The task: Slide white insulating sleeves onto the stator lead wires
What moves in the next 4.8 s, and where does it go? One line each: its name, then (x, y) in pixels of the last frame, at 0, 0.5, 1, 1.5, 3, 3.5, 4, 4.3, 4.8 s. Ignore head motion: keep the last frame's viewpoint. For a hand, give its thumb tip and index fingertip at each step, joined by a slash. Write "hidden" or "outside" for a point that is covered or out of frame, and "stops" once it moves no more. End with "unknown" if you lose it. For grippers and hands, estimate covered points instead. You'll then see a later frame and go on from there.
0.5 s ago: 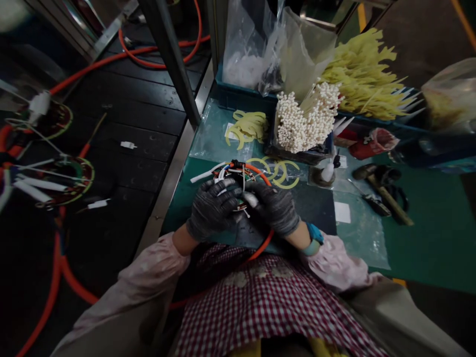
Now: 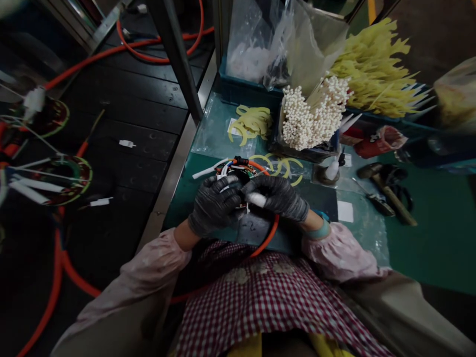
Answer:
stator with orange cable and white sleeves: (238, 188) (238, 189) (239, 189) (241, 187) (236, 185) (235, 185) (237, 184) (239, 184) (251, 207)
small white glue bottle: (332, 170) (332, 170) (332, 170) (332, 170) (332, 170) (331, 163) (330, 164) (346, 169) (263, 230)
left hand: (246, 205)/(244, 197) (247, 205)/(246, 197) (244, 206)/(243, 198) (244, 206)/(245, 198) (244, 210)/(246, 197) (231, 174)/(227, 170) (241, 171)/(233, 165) (239, 169)/(232, 167) (244, 209)/(246, 183)
right hand: (247, 195)/(242, 194) (247, 199)/(244, 197) (251, 197)/(247, 196) (253, 197)/(248, 196) (255, 170)/(250, 172) (327, 170)/(333, 165) (321, 167)/(323, 164) (329, 169)/(330, 166) (256, 233)/(257, 224)

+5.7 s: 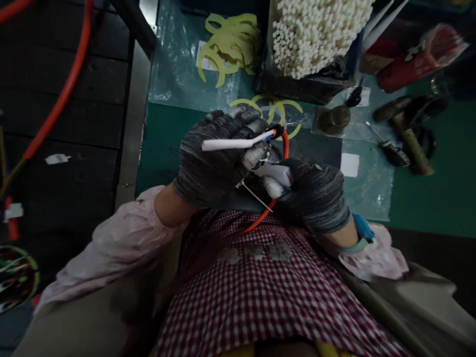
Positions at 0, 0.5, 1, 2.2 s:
stator with orange cable and white sleeves: (249, 164) (253, 149) (255, 141) (254, 153)
small white glue bottle: (275, 175) (291, 149) (323, 146) (375, 101)
left hand: (258, 150)/(267, 121) (283, 111)/(264, 120) (285, 112)/(267, 117) (259, 129)/(270, 113)
right hand: (262, 177)/(267, 161) (274, 153)/(284, 144) (307, 154)/(302, 145) (287, 173)/(281, 160)

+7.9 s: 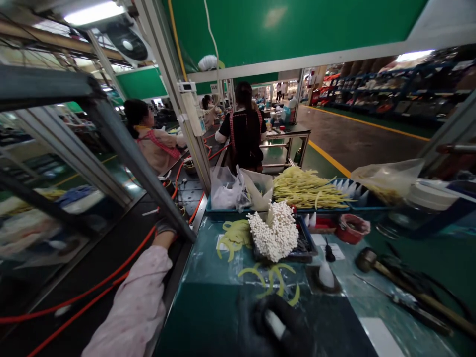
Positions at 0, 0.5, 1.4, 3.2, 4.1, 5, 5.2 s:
stator with orange cable and white sleeves: hidden hidden (189, 331) (236, 321) outside outside outside

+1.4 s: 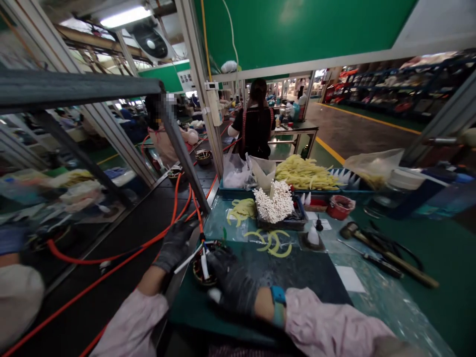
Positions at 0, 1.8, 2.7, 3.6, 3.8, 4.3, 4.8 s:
stator with orange cable and white sleeves: (207, 266) (242, 259) (251, 276) (237, 272) stops
left hand: (186, 241)/(197, 228) (235, 277)/(237, 262) (249, 286)/(256, 270) (263, 286)/(265, 271) (243, 229)/(245, 230) (250, 236)/(247, 230) (238, 234)/(244, 229)
right hand: (210, 295)/(206, 256) (277, 279)/(269, 268) (266, 290)/(266, 298) (281, 257)/(276, 257) (272, 253)/(260, 255) (267, 260)/(256, 257) (265, 242)/(259, 250)

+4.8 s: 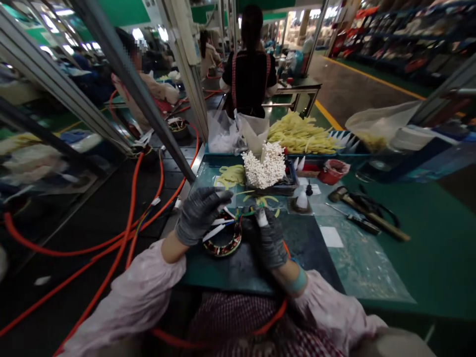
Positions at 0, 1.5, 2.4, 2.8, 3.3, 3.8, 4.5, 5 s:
stator with orange cable and white sleeves: (222, 236) (216, 239) (218, 249) (220, 252) (234, 255) (238, 254) (248, 243) (248, 245)
right hand: (251, 208)/(245, 216) (212, 245)/(209, 237) (214, 270)/(208, 269) (221, 273)/(212, 275) (235, 268)/(234, 247) (241, 264)/(242, 239) (258, 261)/(246, 250) (256, 262)/(244, 251)

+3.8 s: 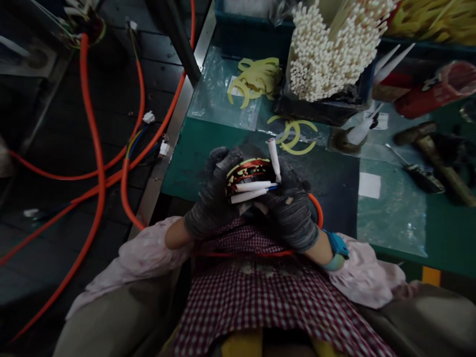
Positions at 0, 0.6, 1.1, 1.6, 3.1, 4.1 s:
stator with orange cable and white sleeves: (251, 183) (266, 174) (266, 176) (266, 174) (237, 156) (241, 158)
left hand: (260, 204)/(242, 158) (253, 190)/(259, 145) (252, 189)/(257, 148) (252, 187)/(258, 143) unknown
right hand: (252, 193)/(257, 168) (273, 193)/(260, 181) (270, 194)/(258, 181) (271, 192)/(274, 187) (249, 157)/(240, 162) (369, 51)/(362, 58)

